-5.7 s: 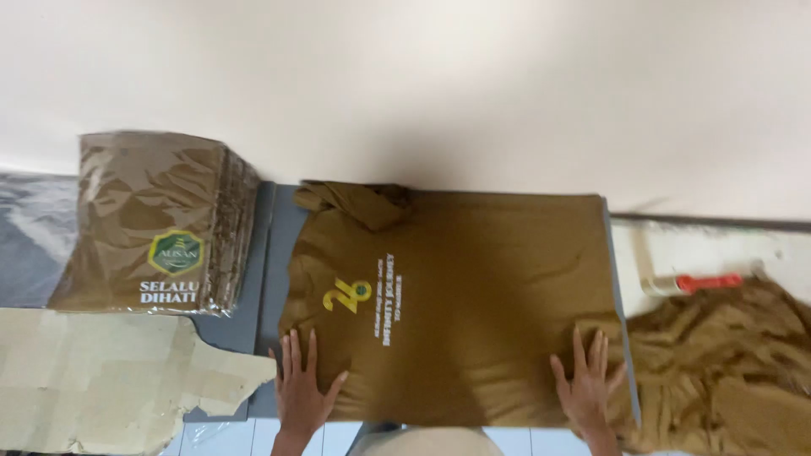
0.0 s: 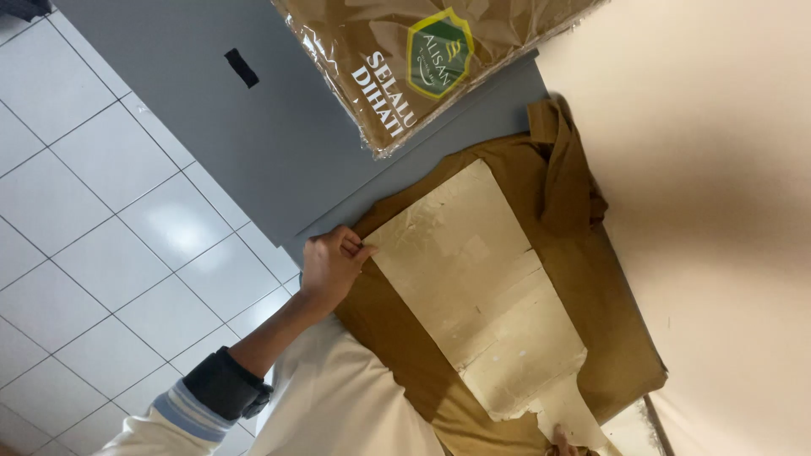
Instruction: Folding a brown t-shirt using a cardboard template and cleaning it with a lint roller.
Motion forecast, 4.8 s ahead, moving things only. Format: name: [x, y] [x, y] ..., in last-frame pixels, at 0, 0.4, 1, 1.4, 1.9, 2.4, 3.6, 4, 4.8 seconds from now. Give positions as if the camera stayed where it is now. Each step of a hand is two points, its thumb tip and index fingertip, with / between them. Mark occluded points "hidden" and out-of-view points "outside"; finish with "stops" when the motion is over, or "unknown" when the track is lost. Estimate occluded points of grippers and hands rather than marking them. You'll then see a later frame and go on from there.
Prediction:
brown long-sleeved t-shirt: [564, 272] [564, 272] [564, 272] [564, 272] [564, 272] [564, 272] [564, 272] [547, 277] [503, 298]
cardboard folding template: [482, 298] [477, 306] [467, 304] [462, 300] [469, 313] [471, 317] [456, 322] stops
left hand: [373, 249]/[358, 248] [375, 256]/[358, 252] [367, 239]/[355, 229] [356, 221]/[346, 211] [356, 226]/[347, 215] [351, 228]/[341, 215] [484, 152]/[481, 124] [547, 104]/[557, 83] [291, 232]/[292, 208]

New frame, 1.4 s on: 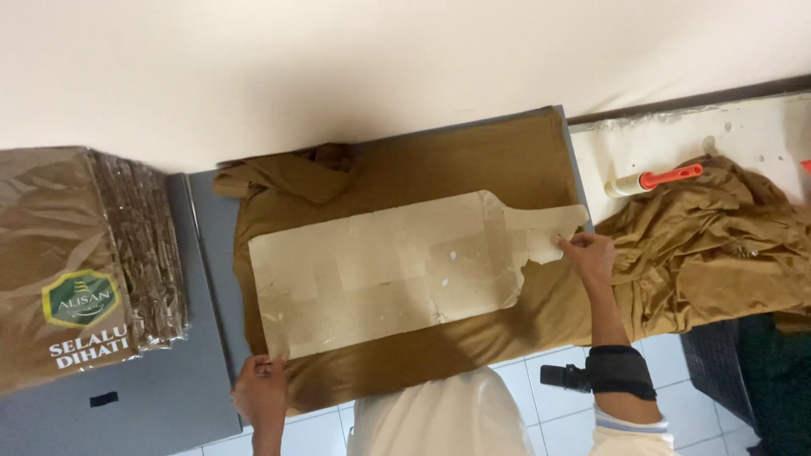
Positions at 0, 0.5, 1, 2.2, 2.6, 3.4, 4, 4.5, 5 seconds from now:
brown long-sleeved t-shirt: [405, 175] [405, 175] [405, 175] [405, 175] [404, 179] [406, 232] [397, 213] [404, 224] [402, 220]
cardboard folding template: [399, 270] [414, 268] [420, 265] [423, 289] stops
left hand: [281, 353]/[268, 359] [286, 353]/[275, 357] [291, 355]/[277, 360] [241, 234]/[217, 231] [218, 164]/[205, 149] [260, 416]/[243, 408] [281, 234]/[257, 232] [316, 278]/[272, 279] [340, 341]/[311, 324]
right hand: [556, 239]/[570, 246] [568, 241]/[579, 246] [569, 241]/[578, 244] [555, 188]/[567, 172] [535, 134]/[536, 114] [555, 248]/[568, 241] [539, 221]/[552, 209] [541, 226]/[557, 213] [543, 230]/[556, 217]

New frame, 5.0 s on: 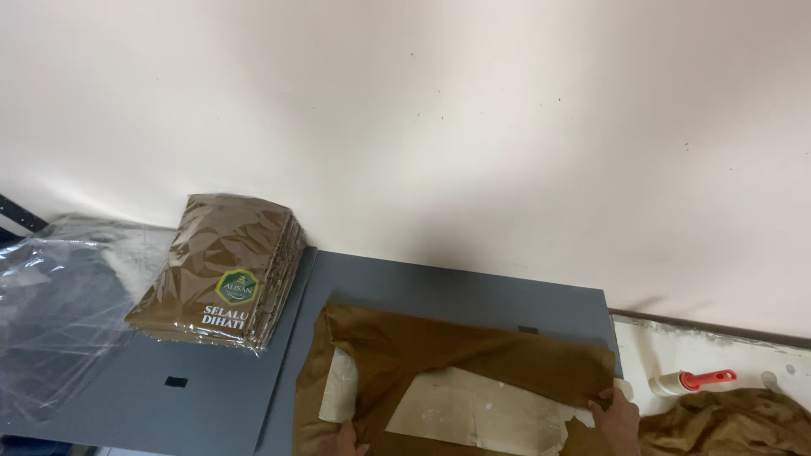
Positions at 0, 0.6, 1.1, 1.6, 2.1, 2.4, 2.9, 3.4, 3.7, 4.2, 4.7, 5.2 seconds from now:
left hand: [367, 444]/[349, 417] [327, 318]/[309, 320] [330, 304]/[313, 296] [326, 339]/[309, 335] [330, 386]/[322, 385] [371, 354]/[359, 337] [445, 348]/[427, 315] [351, 317]/[325, 299] [377, 329]/[354, 304] [341, 326]/[316, 315] [336, 323]/[322, 308] [347, 317]/[316, 304]
right hand: [588, 401]/[603, 393] [601, 372]/[618, 372] [614, 348]/[619, 346] unknown

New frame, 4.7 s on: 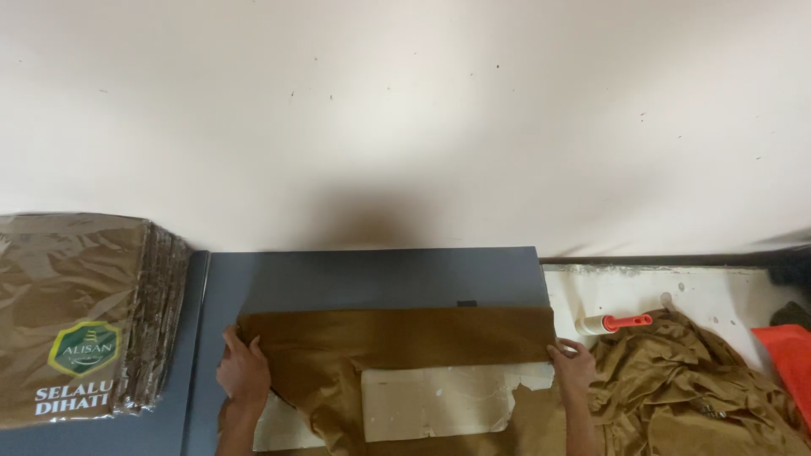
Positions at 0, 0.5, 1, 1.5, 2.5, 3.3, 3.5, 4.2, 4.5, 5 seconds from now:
brown long-sleeved t-shirt: [399, 342] [397, 340] [403, 341] [392, 342] [396, 328] [405, 373] [409, 343] [387, 374] [404, 329] [395, 350]
left hand: [256, 337]/[234, 325] [267, 331]/[224, 325] [360, 342]/[344, 313] [274, 322]/[232, 299] outside unknown
right hand: [551, 345]/[562, 340] [548, 344]/[561, 336] [464, 334]/[480, 310] [510, 326]/[534, 302] outside outside outside outside/[485, 447] [492, 437]/[508, 412] [478, 438]/[488, 424]

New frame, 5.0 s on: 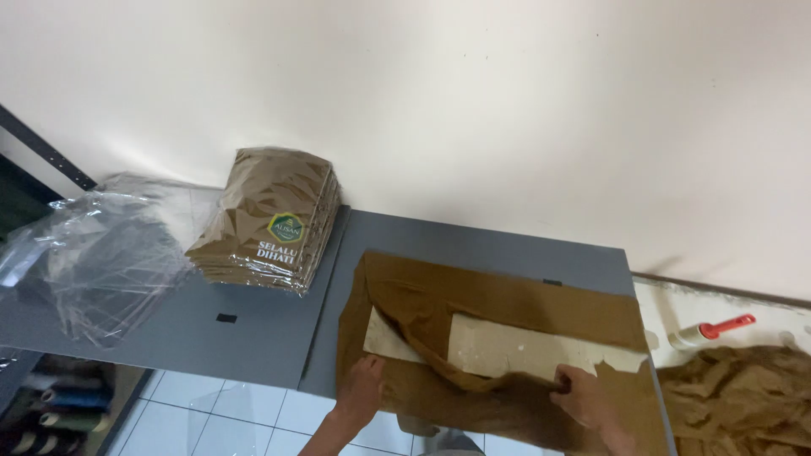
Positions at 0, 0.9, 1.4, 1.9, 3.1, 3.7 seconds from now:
brown long-sleeved t-shirt: [488, 299] [490, 306] [492, 302] [497, 311] [489, 302] [491, 324]
left hand: [381, 382]/[384, 363] [406, 329]/[413, 316] [401, 325]/[400, 324] [406, 332]/[407, 316] [392, 326]/[400, 319] [394, 303]/[390, 297]
right hand: [554, 398]/[565, 387] [523, 421]/[540, 373] [610, 409]/[605, 399] [605, 379]/[609, 388] [588, 403]/[600, 407] [608, 328]/[613, 327]

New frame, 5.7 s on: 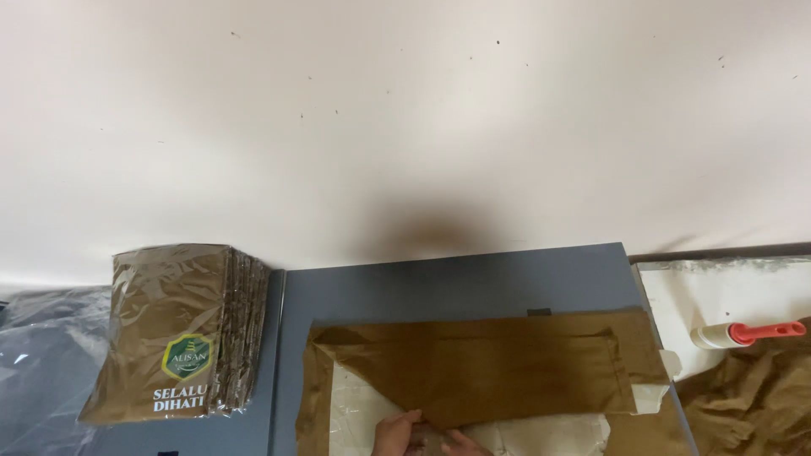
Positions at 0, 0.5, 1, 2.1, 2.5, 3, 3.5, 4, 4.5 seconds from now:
brown long-sleeved t-shirt: [482, 374] [476, 364] [487, 361] [479, 369] [479, 378] [474, 370] [492, 390] [487, 376] [500, 383]
left hand: [417, 410]/[424, 416] [411, 398]/[407, 405] [398, 386]/[386, 392] [414, 378]/[389, 340] [368, 415]/[332, 385] outside outside [295, 370]/[274, 363] [342, 446]/[316, 441]

